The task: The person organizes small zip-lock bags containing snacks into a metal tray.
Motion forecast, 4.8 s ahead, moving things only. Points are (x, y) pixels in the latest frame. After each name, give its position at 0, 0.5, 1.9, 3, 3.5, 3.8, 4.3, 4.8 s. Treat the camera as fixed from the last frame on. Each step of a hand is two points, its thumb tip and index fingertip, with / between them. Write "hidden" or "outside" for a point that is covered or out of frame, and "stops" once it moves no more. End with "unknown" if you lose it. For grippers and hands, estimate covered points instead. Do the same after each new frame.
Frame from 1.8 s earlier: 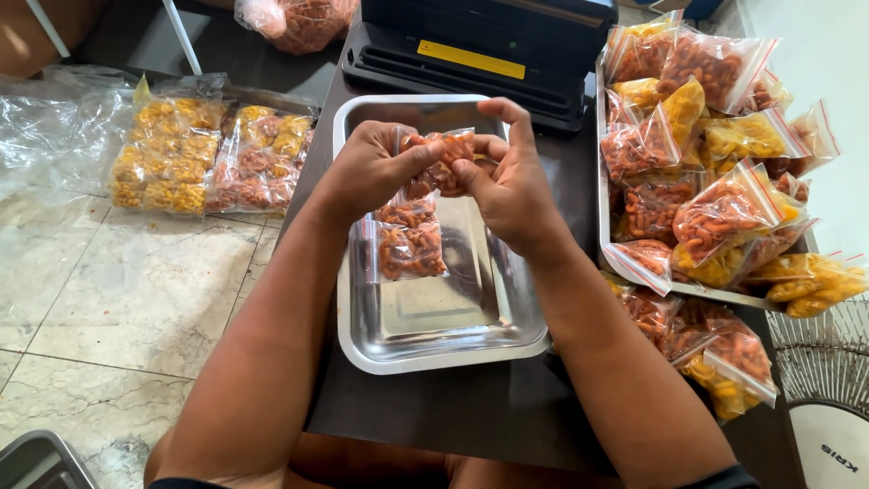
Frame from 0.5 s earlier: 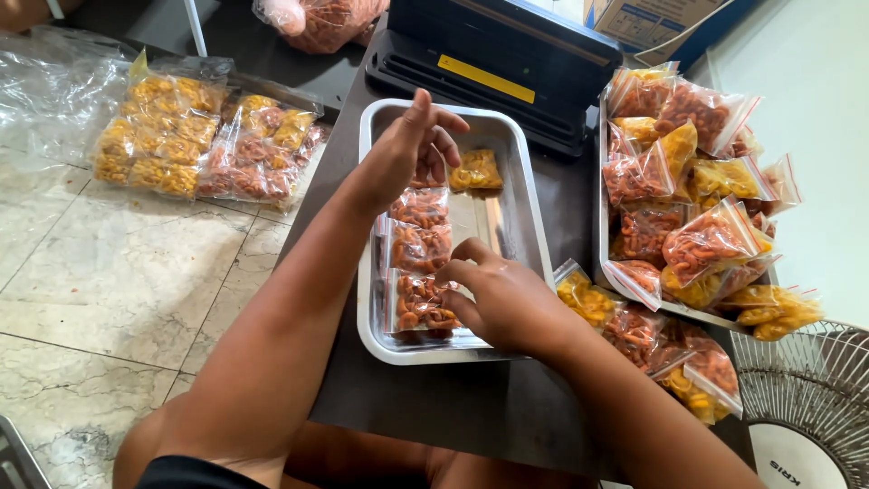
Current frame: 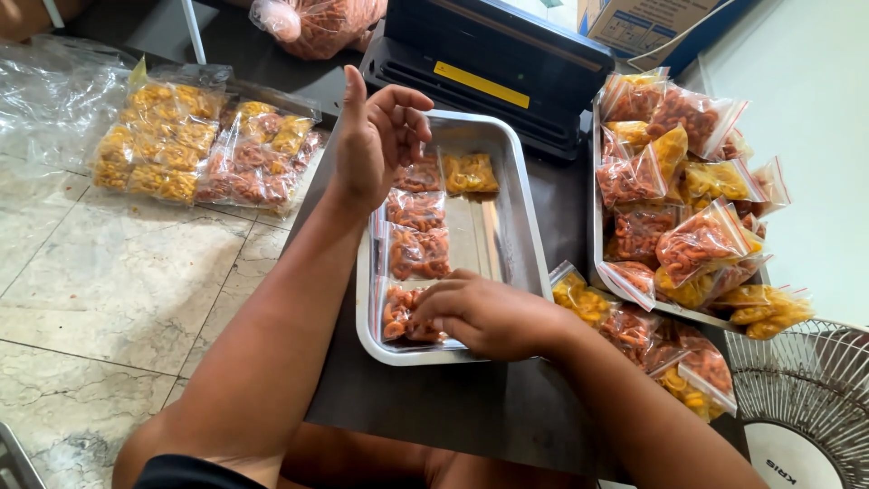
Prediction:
zip-lock bag of orange-red snacks: (629, 330) (629, 330) hidden (628, 328) (479, 194) (452, 146) (471, 175) (420, 272)
left hand: (341, 72)/(424, 108) (352, 73)/(433, 117) (329, 65)/(401, 108) (340, 64)/(398, 132) (419, 101)/(458, 141) (457, 147)/(457, 109) (466, 175)/(472, 125) (378, 65)/(409, 68)
right hand: (440, 319)/(420, 311) (430, 266)/(405, 253) (478, 187)/(447, 147) (632, 332)/(639, 322) (518, 199)/(529, 201) (473, 172)/(482, 158) (496, 165)/(506, 140) (445, 267)/(437, 265)

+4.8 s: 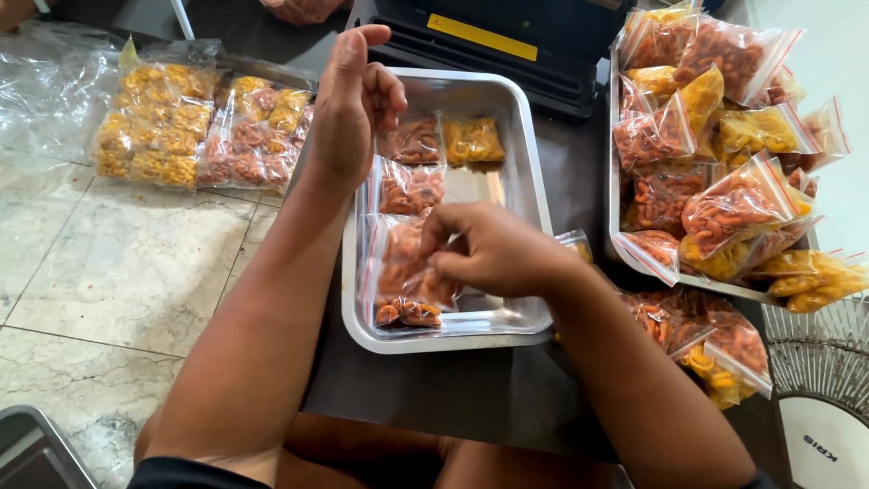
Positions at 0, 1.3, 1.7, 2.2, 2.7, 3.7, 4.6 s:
zip-lock bag of orange-red snacks: (411, 262) (408, 292) (416, 292) stops
zip-lock bag of orange-red snacks: (657, 319) (657, 319) (657, 319) (657, 319) (653, 328) (459, 135) (421, 224)
left hand: (347, 34)/(387, 34) (359, 37)/(402, 40) (365, 37)/(408, 42) (355, 34)/(400, 43) (359, 42)/(403, 64) (443, 133)/(448, 133) (402, 117)/(382, 106)
right hand: (436, 258)/(427, 255) (437, 309)/(434, 292) (420, 287)/(424, 261) (463, 283)/(427, 255) (642, 363)/(667, 311) (478, 159)/(476, 155) (442, 213)/(456, 185)

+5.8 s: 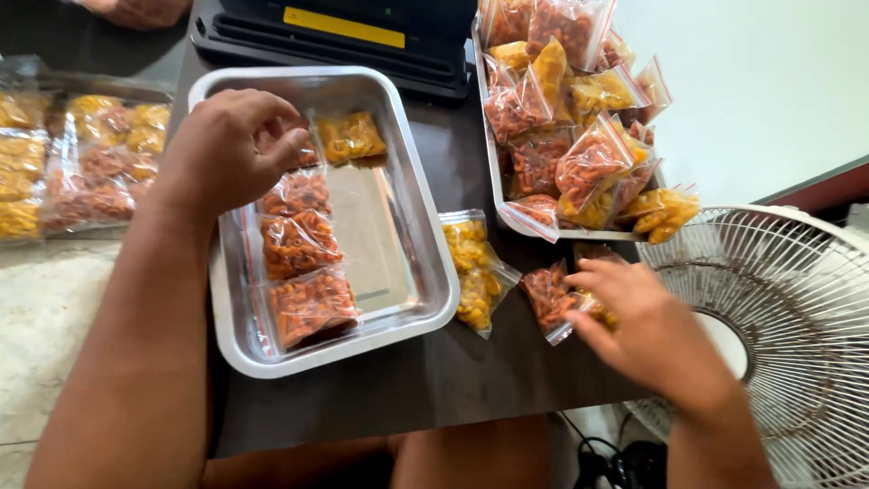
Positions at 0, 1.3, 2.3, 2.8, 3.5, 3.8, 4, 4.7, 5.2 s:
zip-lock bag of orange-red snacks: (550, 296) (351, 166) (326, 155) (339, 118) (341, 129) (340, 130) (339, 132) (309, 186) (328, 184)
left hand: (301, 134)/(291, 119) (313, 175)/(325, 105) (321, 124)/(328, 127) (338, 151)/(338, 119) (330, 145)/(326, 103) (324, 130)/(319, 87) (331, 136)/(326, 93) (305, 155)/(302, 148) (318, 162)/(317, 154)
right hand: (569, 316)/(571, 273) (363, 190)/(375, 150) (338, 157)/(331, 143) (347, 142)/(359, 89) (354, 133)/(370, 79) (357, 137)/(368, 83) (354, 133)/(370, 84) (341, 179)/(313, 163) (340, 179)/(328, 170)

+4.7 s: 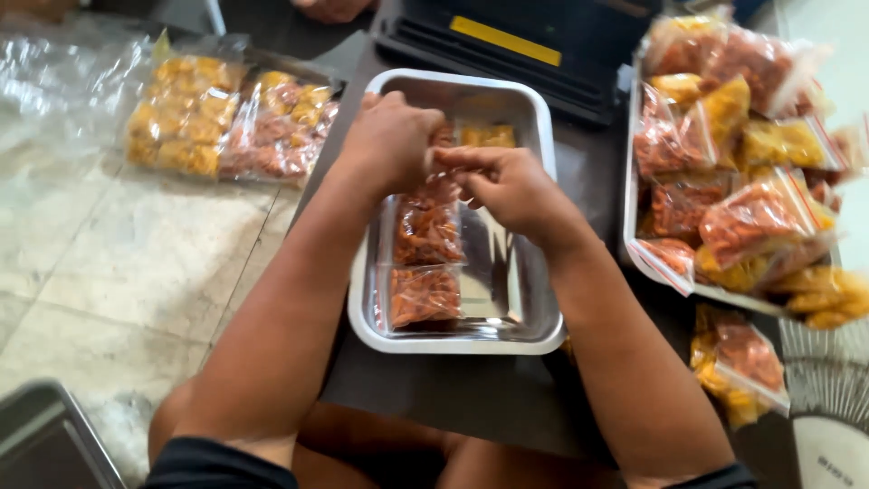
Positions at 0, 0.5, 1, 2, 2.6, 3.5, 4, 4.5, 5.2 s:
zip-lock bag of orange-red snacks: (434, 181) (455, 182) stops
zip-lock bag of orange-red snacks: (754, 217) (754, 217) (754, 217) (633, 117) (477, 165) (456, 112) (469, 133) (486, 149) (467, 115)
left hand: (434, 151)/(432, 144) (444, 159)/(445, 152) (447, 167)/(439, 156) (459, 166)/(439, 154) (459, 146)/(463, 116) (470, 129)/(475, 116) (475, 129)/(472, 135) (474, 162)/(485, 115) (452, 111)/(445, 97)
right hand: (461, 179)/(440, 159) (460, 179)/(451, 169) (685, 176)/(725, 102) (740, 100)/(731, 117) (495, 136)/(477, 145) (486, 146)/(482, 166) (492, 140)/(484, 123) (491, 163)/(498, 122) (493, 145)/(486, 108)

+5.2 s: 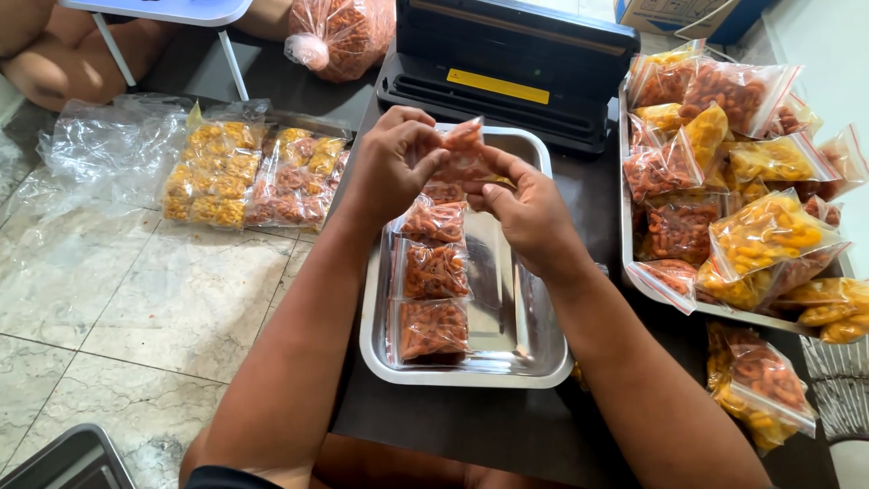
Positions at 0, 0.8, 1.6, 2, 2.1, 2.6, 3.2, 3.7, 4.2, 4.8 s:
zip-lock bag of orange-red snacks: (458, 160) (450, 180) (462, 178) (462, 178) (462, 178) (462, 178) (462, 178) (462, 178) hidden hidden
zip-lock bag of orange-red snacks: (660, 167) (660, 167) (660, 167) (660, 167) (655, 166) (663, 174) (490, 209) (486, 233) (495, 213) (485, 164)
left hand: (447, 155)/(439, 144) (444, 204)/(441, 179) (404, 153)/(388, 116) (444, 177)/(450, 142) (459, 195)/(461, 166) (474, 203)/(446, 160) (467, 209)/(460, 163) (465, 196)/(455, 157) (487, 208)/(485, 202) (458, 160)/(450, 170)
right hand: (486, 184)/(478, 151) (464, 199)/(451, 184) (670, 171)/(659, 158) (695, 151)/(697, 137) (668, 167)/(687, 153) (684, 155)/(685, 152) (523, 186)/(508, 188) (507, 204)/(497, 216) (510, 175)/(508, 164) (494, 183)/(482, 178)

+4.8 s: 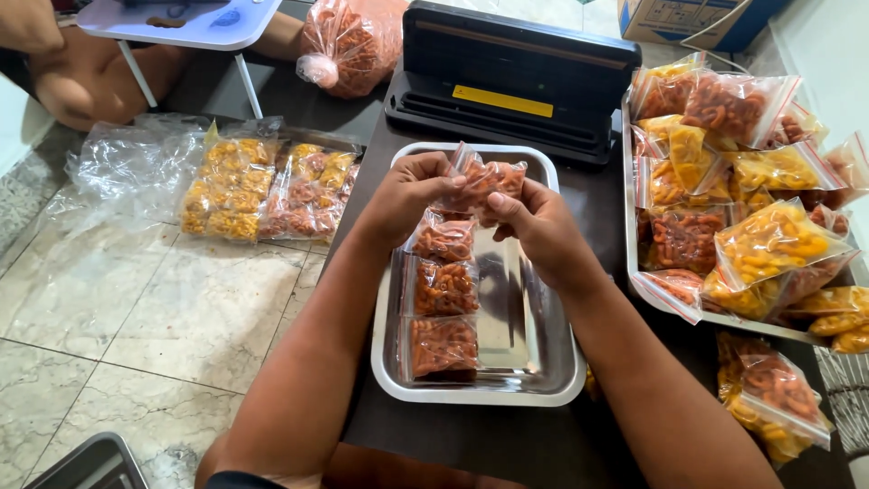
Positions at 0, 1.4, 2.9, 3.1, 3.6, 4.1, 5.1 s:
zip-lock bag of orange-red snacks: (483, 183) (479, 195) (476, 209) (480, 209) (482, 183) (454, 173) (459, 188)
left hand: (458, 178)/(451, 188) (471, 207)/(479, 184) (467, 193)/(472, 197) (461, 207)/(473, 197) (475, 201)/(478, 155) (433, 174)/(426, 146) (455, 199)/(452, 184)
right hand: (494, 200)/(483, 195) (485, 213)/(488, 206) (482, 205)/(494, 179) (485, 201)/(497, 170) (506, 191)/(518, 164) (474, 221)/(487, 164) (494, 215)/(484, 185)

